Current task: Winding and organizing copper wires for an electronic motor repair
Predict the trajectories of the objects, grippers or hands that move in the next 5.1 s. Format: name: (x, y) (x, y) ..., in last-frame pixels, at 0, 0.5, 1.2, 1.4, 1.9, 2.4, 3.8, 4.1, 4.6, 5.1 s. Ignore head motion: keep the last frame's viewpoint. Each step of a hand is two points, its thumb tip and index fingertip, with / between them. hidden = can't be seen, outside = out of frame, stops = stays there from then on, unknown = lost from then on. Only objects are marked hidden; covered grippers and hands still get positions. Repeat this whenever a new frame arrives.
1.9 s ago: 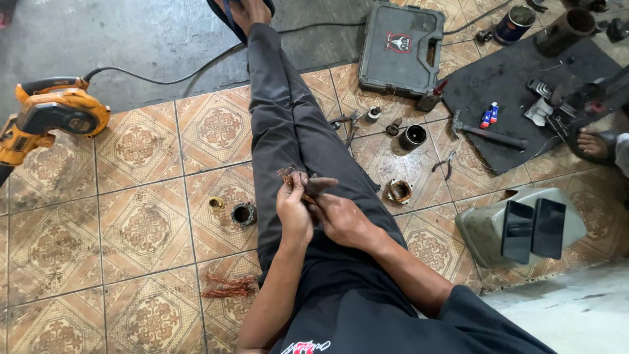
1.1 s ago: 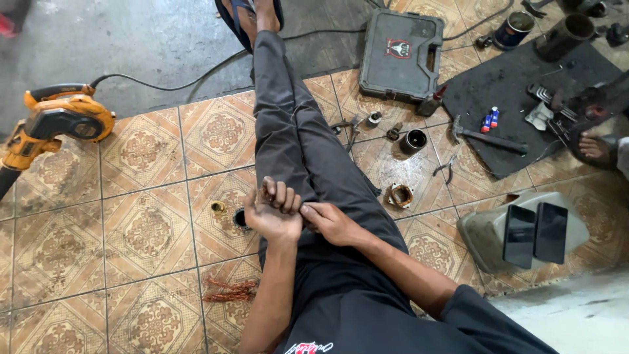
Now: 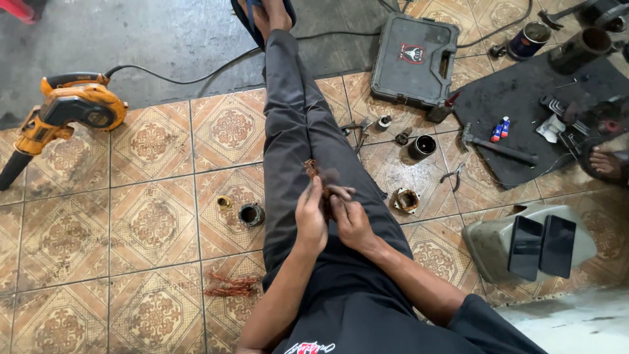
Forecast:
bundle of copper wires: (319, 189) (294, 191) (312, 192) (324, 198) (300, 189) (304, 185) (275, 178) (277, 178) (278, 186) (283, 188)
left hand: (320, 176)/(336, 180) (284, 176)/(296, 194) (315, 185)/(324, 205) (328, 192)/(332, 214) (298, 179)/(311, 187) (306, 177)/(322, 177) (273, 164)/(284, 174) (274, 167)/(285, 177) (265, 167)/(277, 175) (271, 169)/(276, 176)
right hand: (336, 197)/(333, 220) (316, 206)/(320, 224) (335, 203)/(335, 196) (336, 192)/(349, 183) (359, 175)/(358, 169) (325, 200)/(320, 193) (337, 234)/(332, 229) (321, 227)/(310, 199) (317, 223)/(303, 209) (324, 220)/(306, 214)

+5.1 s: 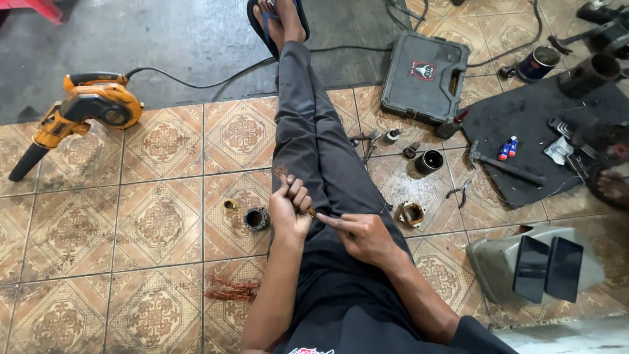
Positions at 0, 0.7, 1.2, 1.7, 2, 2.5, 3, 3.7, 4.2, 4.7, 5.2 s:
bundle of copper wires: (295, 194) (322, 191) (323, 200) (332, 209) (339, 212) (342, 211) (345, 214) (343, 210) (353, 219) (360, 216) (336, 200)
left hand: (284, 174)/(288, 182) (326, 180)/(331, 194) (334, 197)/(337, 211) (340, 208)/(340, 224) (348, 210)/(347, 226) (352, 209)/(353, 223) (356, 213)/(355, 226) (349, 204)/(354, 218) (363, 214)/(359, 231) (365, 209)/(365, 230) (344, 197)/(348, 205)
right hand: (335, 227)/(318, 220) (339, 236)/(334, 232) (370, 234)/(371, 225) (379, 221)/(377, 216) (373, 194)/(375, 192) (372, 193)/(374, 192) (374, 197)/(377, 196) (367, 187)/(359, 182) (361, 187)/(350, 205) (377, 175)/(369, 167) (364, 185)/(361, 178)

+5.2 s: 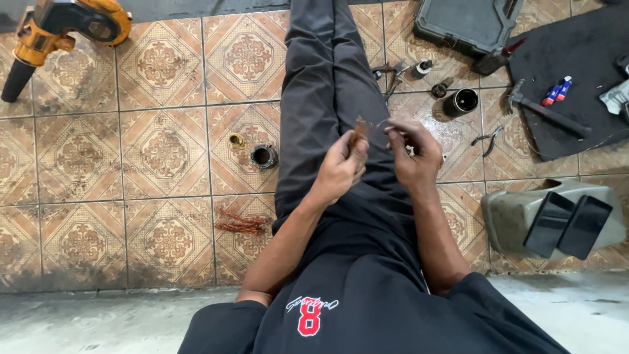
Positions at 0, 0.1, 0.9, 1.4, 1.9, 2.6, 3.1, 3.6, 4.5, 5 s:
bundle of copper wires: (356, 144) (360, 147) (345, 135) (345, 135) (311, 122) (200, 127) (301, 115) (305, 126) (361, 160) (367, 164)
left hand: (365, 140)/(369, 150) (373, 142)/(374, 158) (347, 124)/(359, 138) (339, 120)/(360, 135) (284, 103)/(308, 126) (164, 110)/(187, 124) (273, 94)/(298, 121) (287, 105)/(307, 128) (361, 145)/(355, 178) (373, 154)/(361, 184)
right hand: (391, 128)/(389, 120) (388, 131)/(406, 116) (362, 151)/(356, 121) (356, 157)/(347, 131) (356, 162)/(352, 156) (415, 166)/(412, 166) (351, 171)/(345, 139) (346, 193)/(339, 185) (382, 174)/(393, 158) (391, 140)/(393, 132)

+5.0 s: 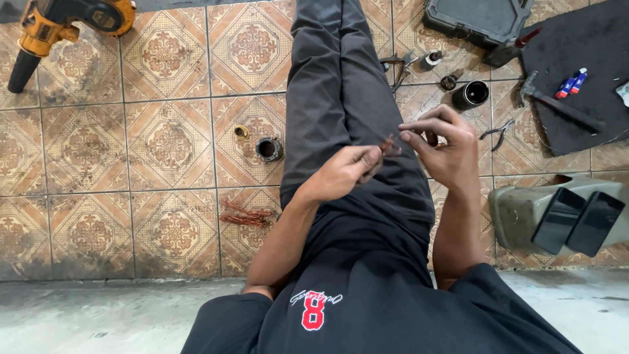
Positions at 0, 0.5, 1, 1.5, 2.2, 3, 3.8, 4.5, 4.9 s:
bundle of copper wires: (374, 157) (335, 123) (352, 121) (319, 121) (366, 143) (382, 157) (338, 127) (348, 130) (349, 131)
left hand: (380, 147)/(368, 178) (322, 104)/(340, 126) (344, 103)/(365, 128) (292, 100)/(313, 117) (381, 126)/(370, 156) (384, 145)/(379, 173) (326, 109)/(344, 130) (346, 110)/(362, 123) (347, 117)/(366, 128)
right hand: (399, 133)/(402, 125) (391, 134)/(390, 127) (361, 152)/(353, 140) (357, 176)/(351, 166) (390, 172)/(389, 162) (399, 133)/(414, 125) (378, 144)/(376, 120) (361, 150)/(358, 131) (369, 145)/(365, 129)

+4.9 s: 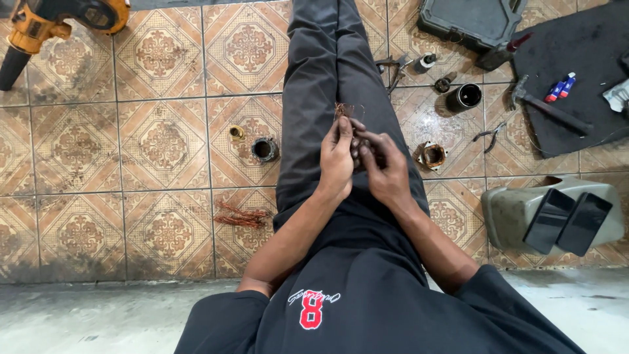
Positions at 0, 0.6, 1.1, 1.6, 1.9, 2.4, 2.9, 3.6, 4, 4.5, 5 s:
bundle of copper wires: (346, 133) (341, 133) (342, 139) (333, 152) (330, 153) (334, 150) (336, 154) (348, 140) (325, 138) (279, 129) (262, 127)
left hand: (344, 118)/(363, 129) (327, 117)/(346, 133) (315, 109)/(334, 130) (280, 103)/(301, 138) (284, 101)/(302, 138) (295, 102)/(328, 106) (292, 103)/(305, 142) (347, 114)/(357, 133) (297, 105)/(318, 121) (255, 101)/(274, 115) (245, 94)/(265, 112)
right hand: (365, 147)/(362, 130) (351, 154)/(347, 143) (353, 155)/(352, 166) (347, 162)/(353, 182) (344, 163)/(349, 183) (350, 164)/(340, 172) (352, 155)/(355, 176) (358, 151)/(360, 167) (350, 162)/(337, 165) (361, 190)/(354, 185) (401, 175)/(396, 177)

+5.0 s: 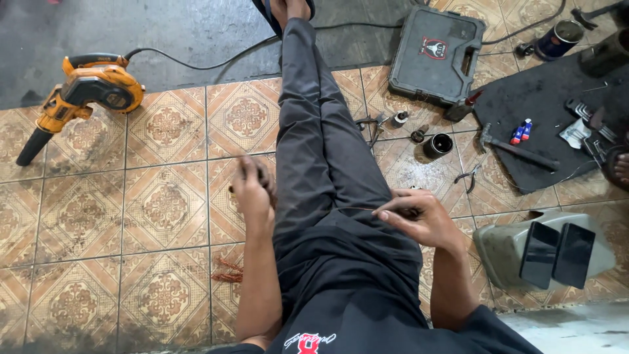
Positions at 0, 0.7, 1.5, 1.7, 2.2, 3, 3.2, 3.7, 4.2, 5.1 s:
bundle of copper wires: (258, 182) (333, 194) (347, 205) (349, 204) (345, 200) (333, 188) (334, 186) (286, 164) (336, 177) (347, 206)
left hand: (242, 156)/(259, 169) (339, 182)/(338, 201) (358, 201)/(357, 214) (359, 201)/(362, 215) (358, 194)/(362, 196) (337, 171)/(348, 181) (336, 169)/(347, 180) (256, 146)/(277, 152) (346, 172)/(350, 174) (364, 211)/(356, 227)
right hand: (380, 215)/(376, 217) (369, 182)/(367, 182) (375, 172)/(372, 173) (376, 173)/(373, 174) (367, 176)/(361, 169) (342, 193)/(341, 186) (338, 191)/(342, 187) (337, 203)/(333, 197) (335, 219)/(333, 212) (361, 191)/(366, 186)

